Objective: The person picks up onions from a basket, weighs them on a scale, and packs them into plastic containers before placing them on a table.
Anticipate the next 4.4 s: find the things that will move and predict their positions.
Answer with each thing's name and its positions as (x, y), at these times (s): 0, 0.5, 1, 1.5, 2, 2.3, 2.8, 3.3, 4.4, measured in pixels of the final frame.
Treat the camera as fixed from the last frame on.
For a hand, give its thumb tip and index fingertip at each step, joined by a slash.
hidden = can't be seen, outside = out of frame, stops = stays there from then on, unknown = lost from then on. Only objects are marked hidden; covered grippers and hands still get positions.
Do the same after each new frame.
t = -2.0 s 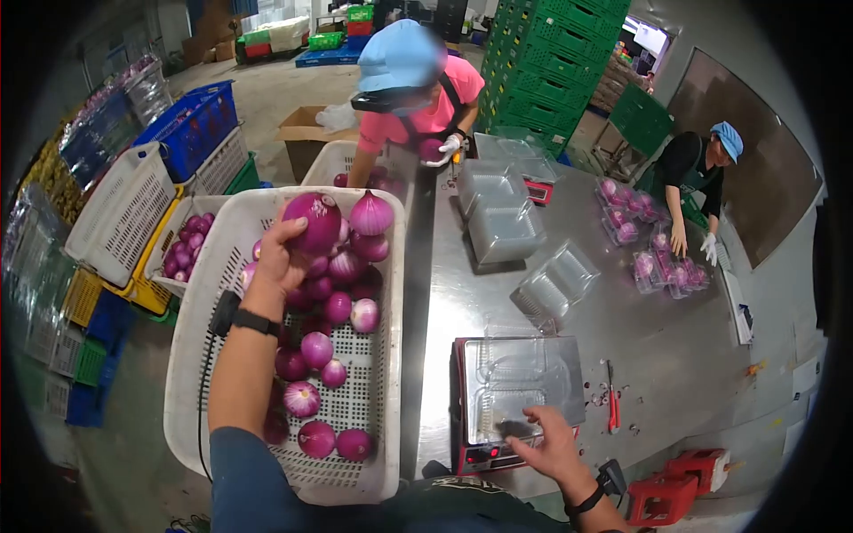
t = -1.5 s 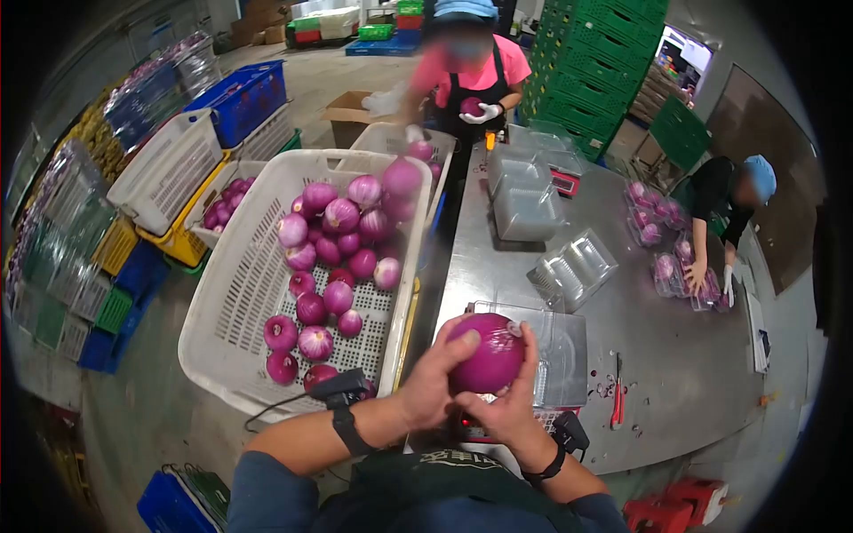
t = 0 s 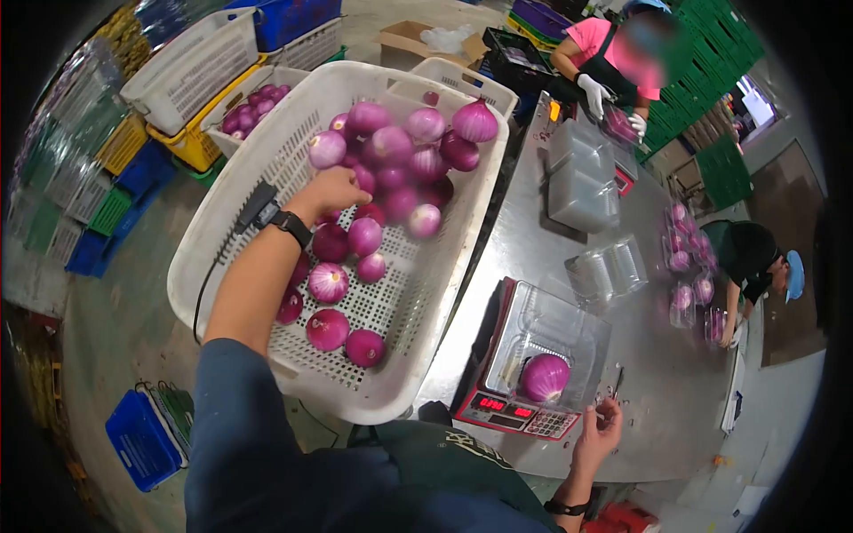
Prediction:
red onion: (545, 377) (545, 377) (545, 377) (545, 377) (600, 409) (595, 389) (579, 377) (590, 386) (599, 405)
red onion: (327, 149) (327, 149) (327, 149) (395, 206) (582, 397) (574, 388) (565, 390) (567, 393) (588, 403)
clear plastic clamshell container: (549, 353) (549, 353) (549, 353) (549, 353) (549, 353) (549, 353) (549, 353) (549, 353) (579, 400)
left hand: (368, 200)/(352, 194) (321, 190)/(307, 193) (330, 211)/(321, 205) (431, 248)/(421, 179) (567, 417)/(578, 371) (567, 403)/(570, 363) (549, 399)/(559, 361) (546, 419)/(539, 404) (563, 414)/(564, 394)
right hand: (590, 409)/(606, 400) (597, 408)/(606, 402) (606, 412)/(617, 405) (610, 406)/(615, 391) (617, 429)/(625, 396) (600, 415)/(623, 383) (580, 395)/(606, 367) (589, 401)/(620, 361) (608, 426)/(611, 401)

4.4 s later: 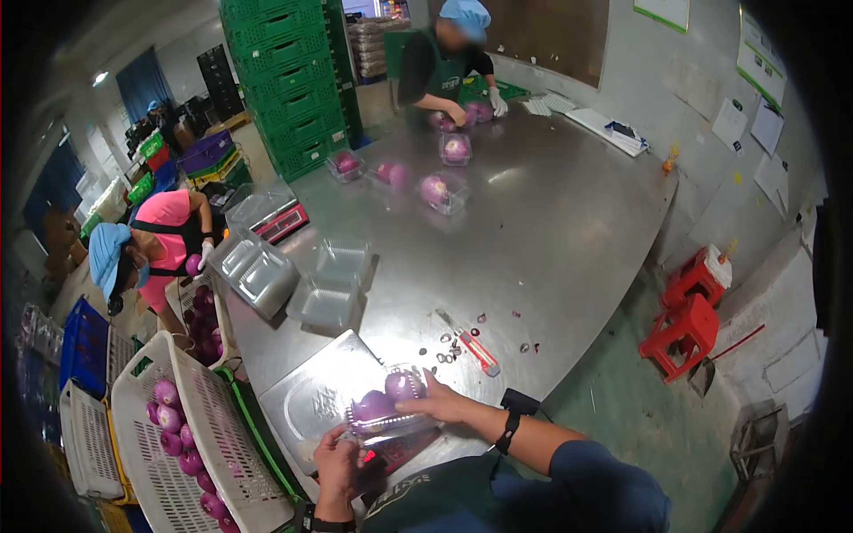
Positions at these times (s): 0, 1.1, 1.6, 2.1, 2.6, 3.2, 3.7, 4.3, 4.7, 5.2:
red onion: (404, 388) (443, 248) (451, 213) (457, 185) (457, 185) (457, 185) (457, 185) hidden hidden hidden
red onion: (375, 408) (420, 245) (428, 209) (435, 180) (435, 180) (435, 180) (435, 180) hidden hidden hidden
red onion: hidden hidden hidden hidden hidden hidden hidden (134, 436) (151, 422) (150, 418)
clear plastic clamshell container: (388, 402) (431, 252) (440, 215) (448, 185) (448, 185) (448, 185) (448, 185) (448, 185) (448, 185) hidden
clear plastic clamshell container: (332, 284) (332, 284) (332, 284) (332, 284) (332, 280) (327, 276) (313, 280) (316, 409) (316, 401) (316, 401)
large white plastic basket: (193, 446) (193, 446) (193, 446) (198, 447) (194, 452) (188, 430) (184, 428) (190, 462) stops
left hand: (351, 443)/(343, 428) (231, 479)/(226, 499) unknown
right hand: (398, 409)/(410, 372) (432, 259)/(444, 229) unknown

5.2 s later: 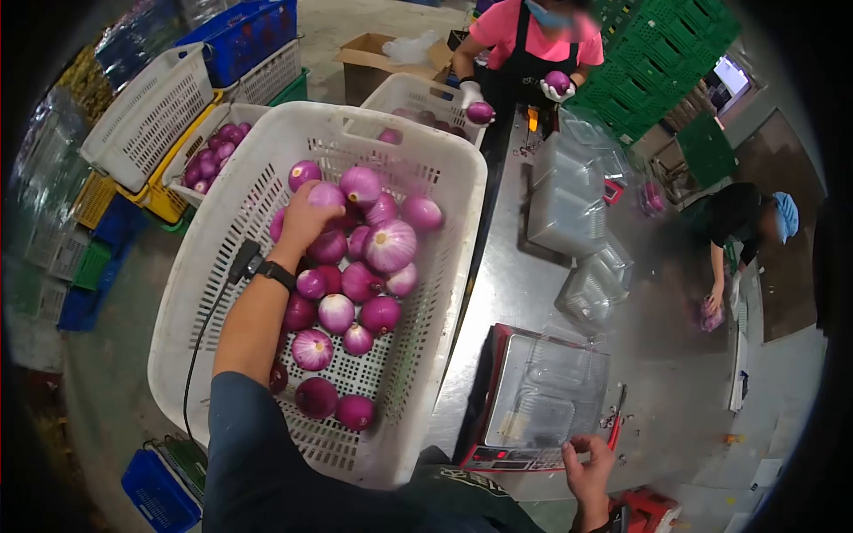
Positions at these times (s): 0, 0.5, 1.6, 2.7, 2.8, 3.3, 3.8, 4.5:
red onion: (325, 201) (460, 362) (615, 462) (588, 456) (578, 451) (559, 433) (567, 418) (597, 431)
red onion: (360, 185) (360, 185) (360, 185) (360, 185) (360, 185) (360, 185) (336, 182) (330, 182)
left hand: (339, 210)/(323, 184) (412, 283)/(479, 304) (579, 444)/(592, 416) (526, 508)/(520, 482) (509, 527)/(507, 498) (257, 282)/(242, 272) (339, 199)/(311, 176) (319, 181)/(319, 166)
right hand: (564, 449)/(575, 444) (493, 436)/(546, 384) (615, 462)/(627, 450) (572, 445)/(594, 418) (557, 450)/(576, 421) (539, 447)/(576, 411) (548, 434)/(587, 401) (587, 439)/(607, 422)

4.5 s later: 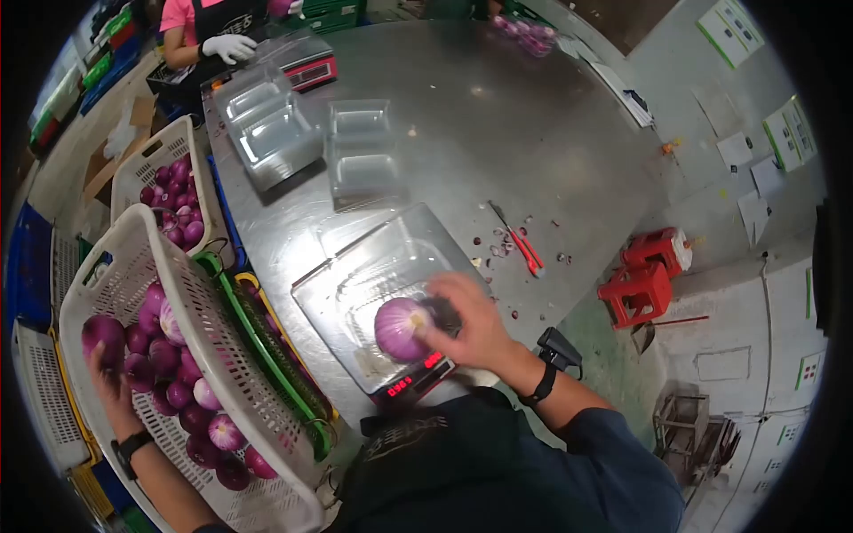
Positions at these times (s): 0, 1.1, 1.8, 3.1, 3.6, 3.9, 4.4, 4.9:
red onion: (403, 328) (484, 342) (484, 342) (406, 344) (391, 352) (387, 348) (387, 348) (436, 325)
red onion: (103, 338) (491, 381) (508, 386) (447, 311) (427, 307) (426, 305) (426, 305) (469, 285)
clear plastic clamshell container: (386, 293) (386, 293) (386, 293) (386, 293) (386, 293) (389, 302) (418, 327) (460, 306)
knife with red handle: (516, 239) (515, 381) (545, 283) (536, 262) stops
left hand: (99, 345)/(96, 332) (530, 405)/(486, 354) (551, 405)/(507, 348) (431, 355)/(405, 327) (417, 364)/(366, 346) (393, 395)/(371, 384) (390, 387)/(388, 391) (420, 364)/(399, 346)
right hand: (425, 328)/(433, 292) (549, 370)/(549, 360) (548, 302)/(553, 291) (456, 344)/(452, 274) (442, 320)/(444, 258) (420, 248)/(417, 223) (479, 332)/(461, 308) (513, 295)/(496, 278)

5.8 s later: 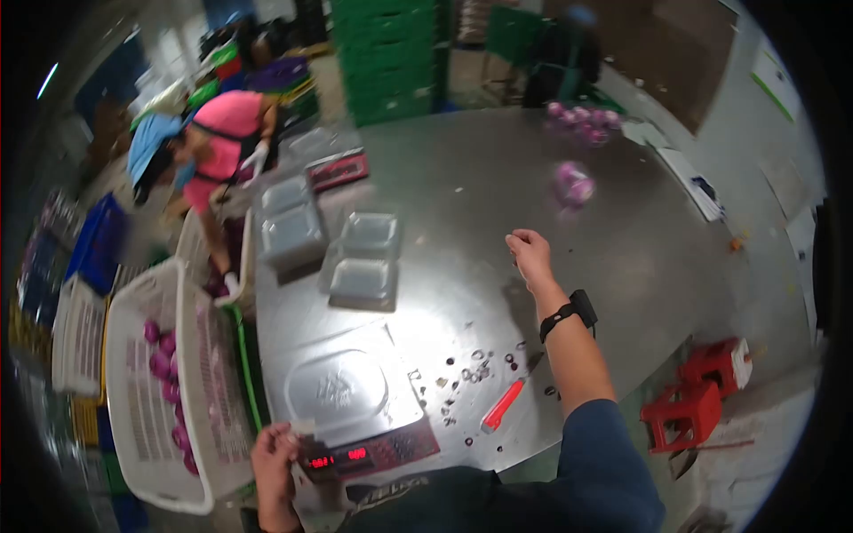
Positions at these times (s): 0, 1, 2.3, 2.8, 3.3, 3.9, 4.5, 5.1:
large red onion: hidden (162, 354) (136, 400) (260, 459) (307, 425) stops
clear plastic clamshell container: (364, 259) (358, 256) (300, 405) (335, 397) (315, 400) (315, 400) (303, 392) (314, 429)
left hand: (292, 437)/(286, 426) (128, 388)/(125, 384) (107, 398)/(127, 375) (234, 464)/(253, 430) (254, 446)/(251, 425) (255, 449)/(254, 442) (293, 465)/(297, 455) (294, 459)/(289, 447)
right hand: (509, 236)/(513, 235) (345, 298)/(353, 293) (282, 462)/(283, 438) (355, 459)/(367, 429) (297, 462)/(309, 396) (340, 405)/(354, 378) (336, 355)/(338, 320) (373, 437)/(374, 420)

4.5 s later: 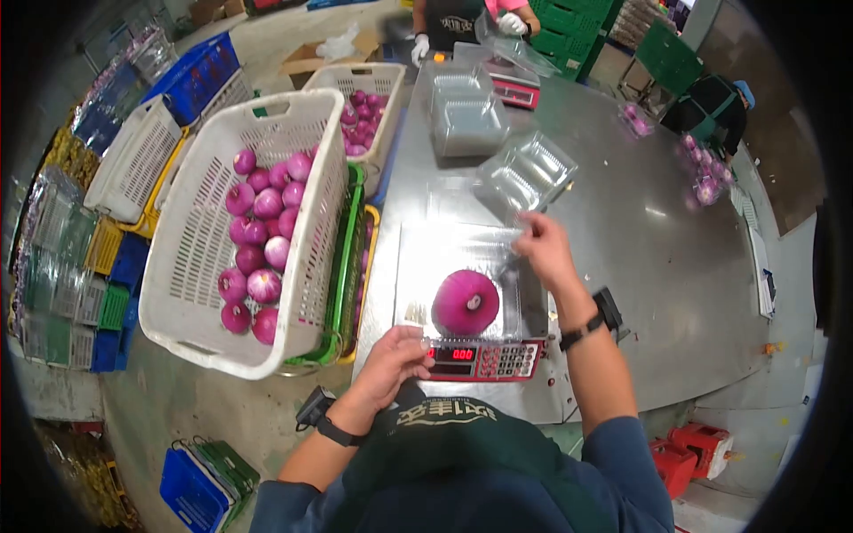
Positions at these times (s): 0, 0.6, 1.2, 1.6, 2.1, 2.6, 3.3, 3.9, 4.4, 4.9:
large red onion: (465, 302) (468, 303) (554, 320) (635, 288) (707, 192) (707, 192) hidden hidden hidden hidden
clear plastic clamshell container: (469, 266) (471, 308) (557, 323) (633, 290) (707, 192) (707, 192) hidden hidden hidden hidden
clear plastic clamshell container: (525, 176) (525, 176) (525, 176) (525, 176) (525, 176) (529, 174) (526, 175) (503, 259) (463, 266) (461, 271)
large white plastic basket: (247, 233) (247, 233) (247, 233) (247, 233) (247, 233) (249, 226) (251, 235) (270, 245) stops
left hand: (421, 344)/(422, 334) (421, 338)/(416, 323) (500, 349)/(494, 324) (500, 321)/(492, 308) (249, 335)/(240, 331) (263, 332)/(254, 339) (267, 335)/(258, 340) (251, 204)/(250, 192) (269, 210)/(267, 190) (267, 204)/(258, 183)
right hand: (513, 243)/(521, 213) (513, 338)/(516, 322) (564, 342)/(571, 316) (648, 294)/(637, 290) (626, 236)/(631, 232) (504, 192)/(507, 195) (508, 201)/(518, 203) (481, 261)/(495, 255) (424, 332)/(433, 309) (423, 337)/(433, 314)

